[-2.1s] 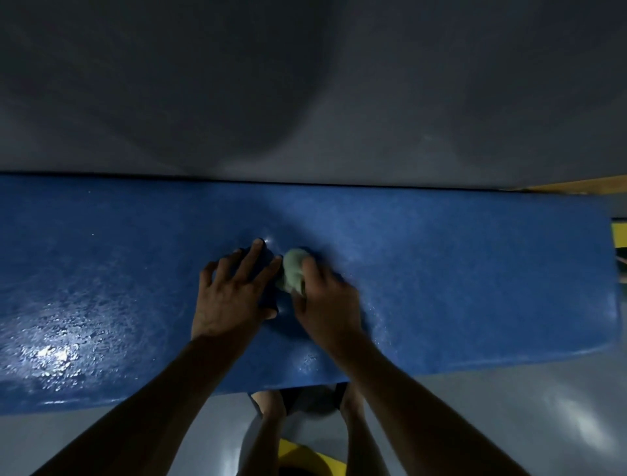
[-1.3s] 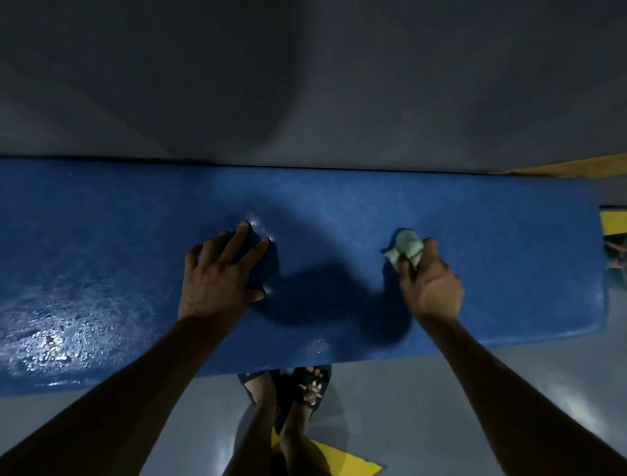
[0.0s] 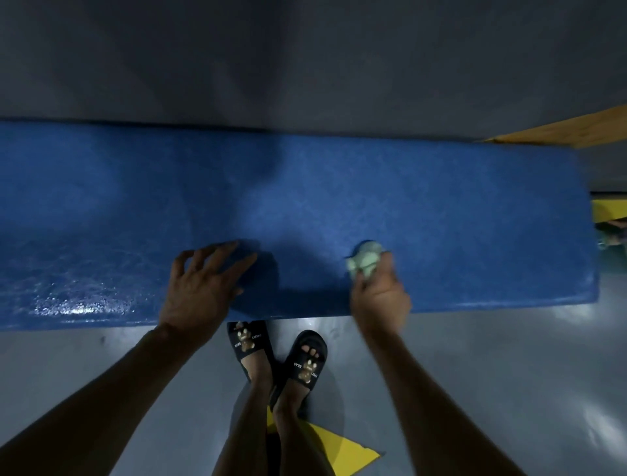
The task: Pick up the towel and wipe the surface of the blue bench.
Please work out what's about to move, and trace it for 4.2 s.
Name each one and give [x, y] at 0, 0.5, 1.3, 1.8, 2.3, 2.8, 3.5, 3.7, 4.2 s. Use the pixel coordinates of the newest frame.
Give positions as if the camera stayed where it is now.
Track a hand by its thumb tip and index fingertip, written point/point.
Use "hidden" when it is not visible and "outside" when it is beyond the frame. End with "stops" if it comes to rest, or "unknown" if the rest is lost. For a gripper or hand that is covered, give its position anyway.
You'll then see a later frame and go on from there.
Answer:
light green towel: [364, 259] [416, 285] [321, 308] [364, 306] [352, 296] [341, 286] [320, 267] [150, 295] [224, 253]
left hand: [234, 292]/[248, 256] [234, 300]/[249, 263] [235, 297]/[249, 262] [238, 295]/[251, 262] [160, 288]/[173, 246] [136, 292]/[146, 250] stops
right hand: [360, 271]/[382, 256] [412, 296]/[431, 285] [317, 330]/[332, 299] [357, 318]/[378, 305] [347, 307]/[366, 295] [337, 296]/[355, 288] [311, 270]/[333, 273] [150, 301]/[164, 281] [218, 262]/[239, 248]

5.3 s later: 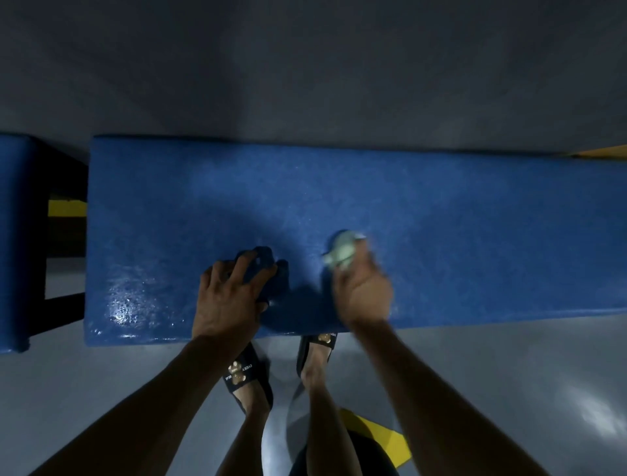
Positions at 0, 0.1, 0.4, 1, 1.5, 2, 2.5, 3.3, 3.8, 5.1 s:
light green towel: [342, 249] [299, 271] [433, 224] [416, 202] [421, 186] [363, 183] [283, 186] [336, 164] [335, 153] [275, 168]
left hand: [261, 306]/[269, 269] [261, 307]/[269, 268] [262, 307]/[269, 269] [265, 305]/[265, 245] [261, 312]/[263, 246] [260, 317]/[262, 251] [258, 321]/[260, 253] [263, 321]/[263, 253] [250, 296]/[258, 247] [155, 261]/[165, 219]
right hand: [343, 261]/[358, 242] [306, 288]/[305, 262] [431, 236]/[449, 226] [416, 214]/[437, 199] [426, 194]/[445, 178] [369, 191]/[377, 170] [295, 196]/[296, 174] [343, 174]/[352, 156] [324, 155]/[356, 144] [265, 172]/[298, 159]

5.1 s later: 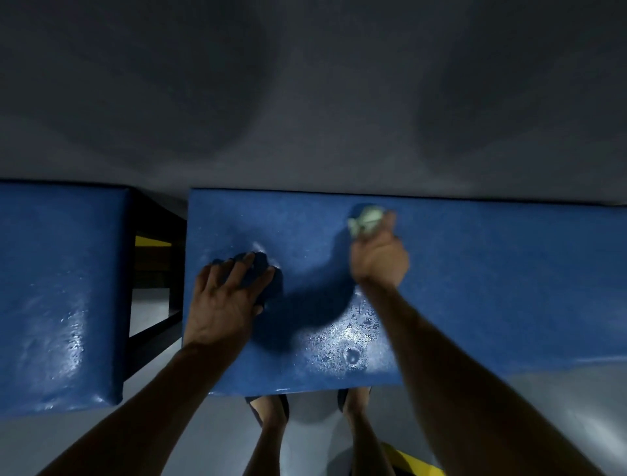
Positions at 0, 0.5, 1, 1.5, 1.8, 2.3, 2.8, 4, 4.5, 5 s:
light green towel: [366, 222] [415, 241] [405, 255] [388, 277] [309, 301] [355, 306] [414, 322] [409, 373] [415, 392] [333, 377]
left hand: [254, 313]/[264, 271] [255, 311]/[265, 270] [256, 311]/[265, 270] [256, 312]/[265, 272] [257, 308]/[265, 270] [258, 309]/[267, 271] [251, 345]/[254, 306] [221, 373]/[228, 333] [212, 375]/[221, 333] [199, 377]/[215, 331]
right hand: [359, 226]/[388, 213] [411, 249]/[430, 246] [406, 266]/[421, 254] [389, 289]/[403, 270] [307, 323]/[326, 290] [352, 319]/[371, 296] [410, 336]/[432, 320] [403, 390]/[426, 367] [412, 409]/[427, 390] [333, 388]/[352, 366]

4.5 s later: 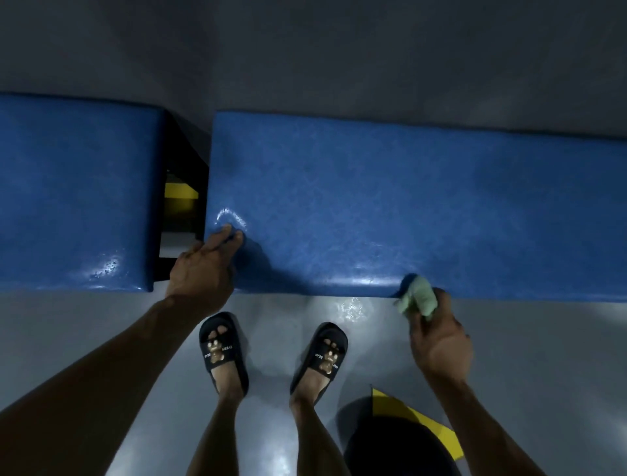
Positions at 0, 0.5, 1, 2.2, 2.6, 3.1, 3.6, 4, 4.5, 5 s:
light green towel: [418, 296] [340, 277] [268, 277] [299, 245] [233, 238] [234, 222] [227, 195] [291, 159] [319, 127] [350, 122]
left hand: [230, 264]/[239, 230] [219, 265]/[234, 228] [209, 263]/[234, 229] [214, 263]/[233, 228] [213, 264]/[232, 235] [211, 267]/[231, 235] [211, 253]/[233, 228] [203, 216]/[220, 187] [215, 227]/[230, 189] [217, 223]/[231, 189]
right hand: [415, 312]/[430, 295] [339, 286]/[358, 268] [273, 298]/[278, 264] [306, 254]/[311, 230] [230, 252]/[244, 224] [231, 235]/[243, 210] [228, 208]/[240, 186] [291, 164]/[312, 141] [312, 132]/[344, 117] [345, 124]/[370, 122]

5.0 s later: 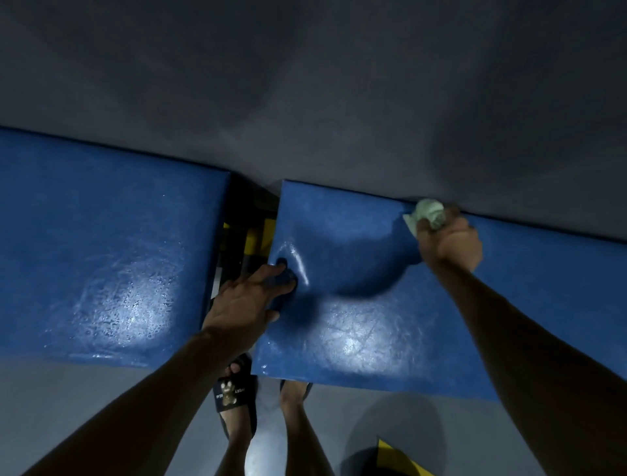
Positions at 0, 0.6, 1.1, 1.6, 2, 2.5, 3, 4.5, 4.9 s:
light green towel: [425, 215] [390, 208] [294, 200] [269, 249] [262, 243] [245, 291] [271, 254] [368, 414] [344, 371]
left hand: [279, 311]/[297, 274] [279, 311]/[297, 275] [276, 310]/[296, 276] [274, 310]/[296, 279] [269, 311]/[290, 281] [220, 336]/[242, 324] [214, 345]/[236, 339] [216, 370]/[238, 369] [231, 364]/[254, 365]
right hand: [422, 219]/[444, 217] [390, 216]/[408, 205] [294, 209]/[311, 192] [278, 255]/[275, 237] [272, 249]/[269, 233] [256, 300]/[253, 281] [280, 264]/[279, 245] [377, 436]/[369, 416] [341, 379]/[359, 366]

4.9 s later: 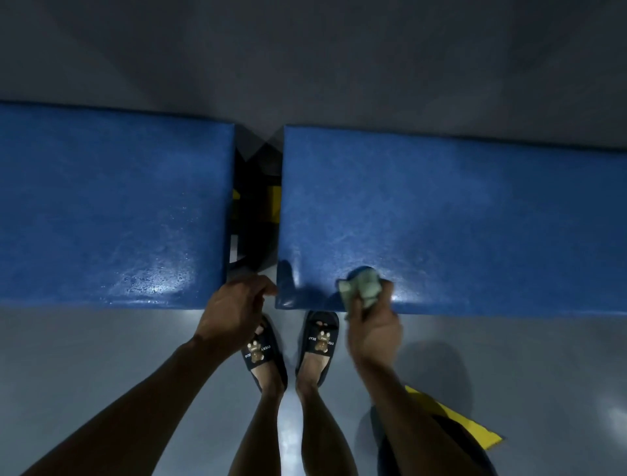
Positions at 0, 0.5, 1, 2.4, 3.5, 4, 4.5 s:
light green towel: [361, 290] [443, 312] [376, 303] [295, 244] [163, 294] [216, 273] [187, 256]
left hand: [256, 292]/[277, 292] [281, 291]/[298, 291] [295, 292]/[311, 287] [102, 327]/[129, 311] [55, 298]/[68, 264] [39, 289]/[67, 263] [37, 285]/[69, 263]
right hand: [358, 294]/[374, 286] [443, 323]/[458, 307] [378, 310]/[388, 282] [297, 254]/[309, 235] [155, 303]/[169, 286] [211, 282]/[229, 274] [174, 261]/[200, 249]

